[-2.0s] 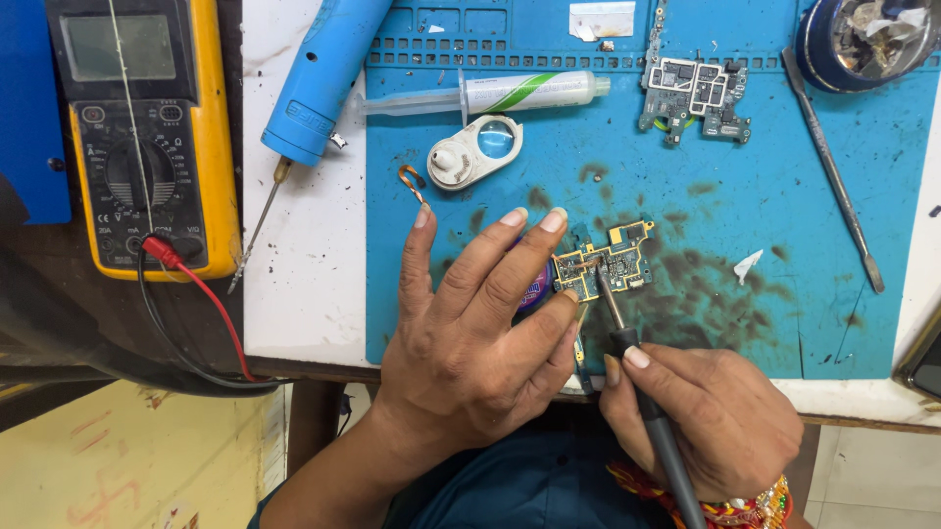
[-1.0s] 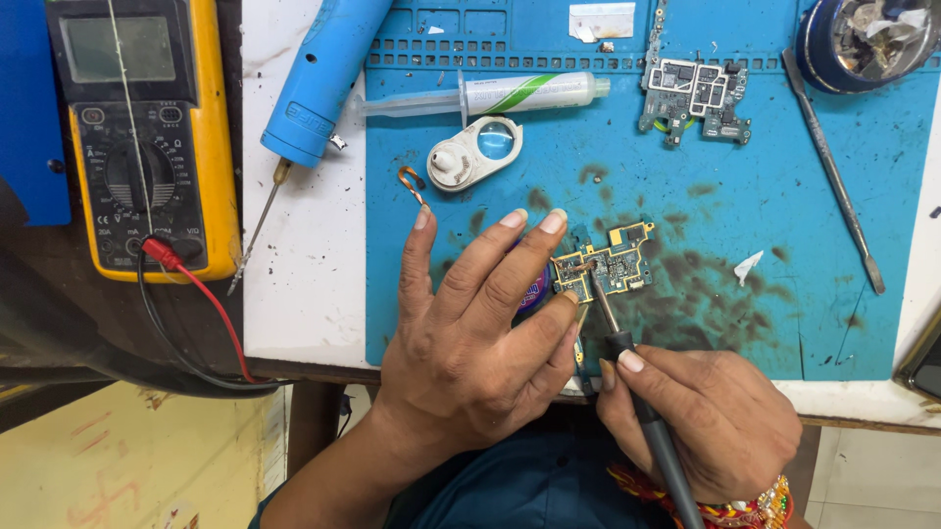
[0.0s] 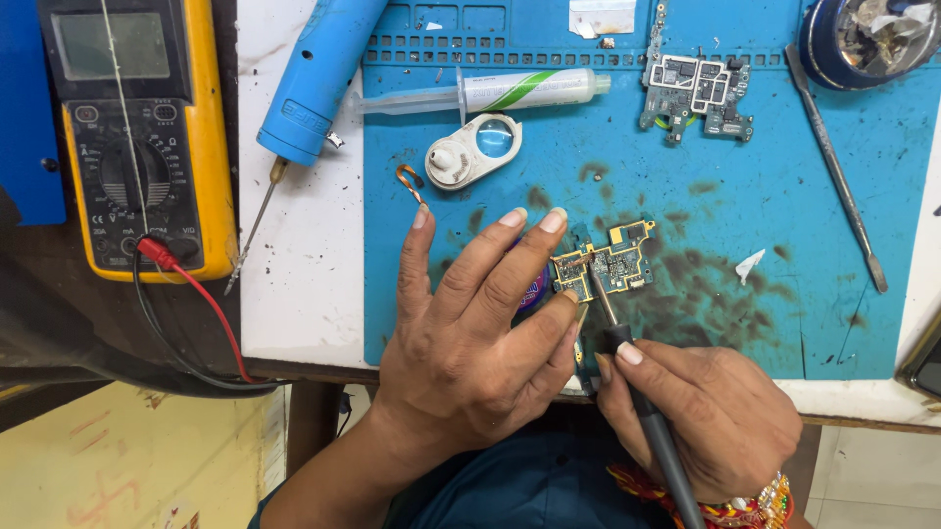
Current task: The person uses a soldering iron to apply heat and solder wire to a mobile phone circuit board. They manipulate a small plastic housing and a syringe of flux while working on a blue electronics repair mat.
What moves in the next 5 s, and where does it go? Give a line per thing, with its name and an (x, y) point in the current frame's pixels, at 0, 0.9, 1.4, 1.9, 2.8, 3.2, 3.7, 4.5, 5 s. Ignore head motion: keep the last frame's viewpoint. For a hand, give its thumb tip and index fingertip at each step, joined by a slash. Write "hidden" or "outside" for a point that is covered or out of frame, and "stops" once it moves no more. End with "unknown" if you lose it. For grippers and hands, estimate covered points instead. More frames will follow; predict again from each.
black-handled soldering iron: (650, 416) (654, 414) (654, 423) (668, 427) (671, 357) (693, 416) (675, 415) stops
gold-edged phone circuit board: (601, 267) (603, 267) (601, 268) (604, 265) (580, 271) (588, 270) (588, 271) (596, 273) (602, 269)
purple spool of desoldering wick: (531, 291) (530, 290) (530, 291) (511, 277) (515, 310) (524, 307) (524, 306) (534, 307) (543, 315)
left hand: (575, 334)/(565, 301) (574, 335)/(565, 302) (573, 334)/(565, 300) (556, 301)/(559, 252) (563, 318)/(545, 268) (575, 322)/(553, 266) (576, 327)/(553, 264) (576, 321)/(562, 258) (576, 318)/(565, 249)
right hand: (609, 352)/(634, 340) (610, 350)/(635, 341) (611, 359)/(640, 351) (625, 365)/(661, 358) (616, 316)/(663, 263) (665, 355)/(692, 325) (630, 355)/(655, 336) (627, 359)/(646, 337) (626, 362)/(643, 343)

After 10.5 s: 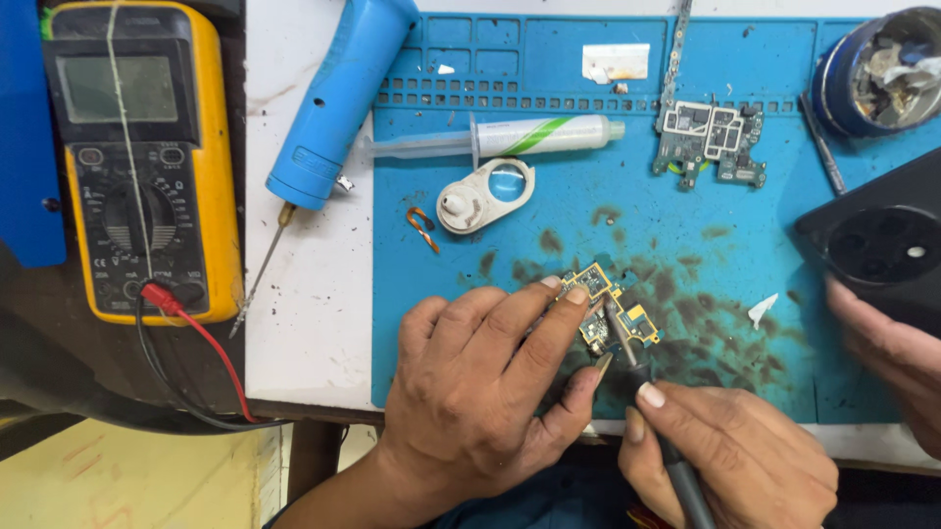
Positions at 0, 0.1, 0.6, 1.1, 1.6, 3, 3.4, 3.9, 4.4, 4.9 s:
right hand: (634, 397)/(652, 383) (632, 399)/(649, 383) (639, 408)/(655, 386) (634, 411)/(643, 385) (638, 411)/(649, 387) (640, 418)/(656, 386) stops

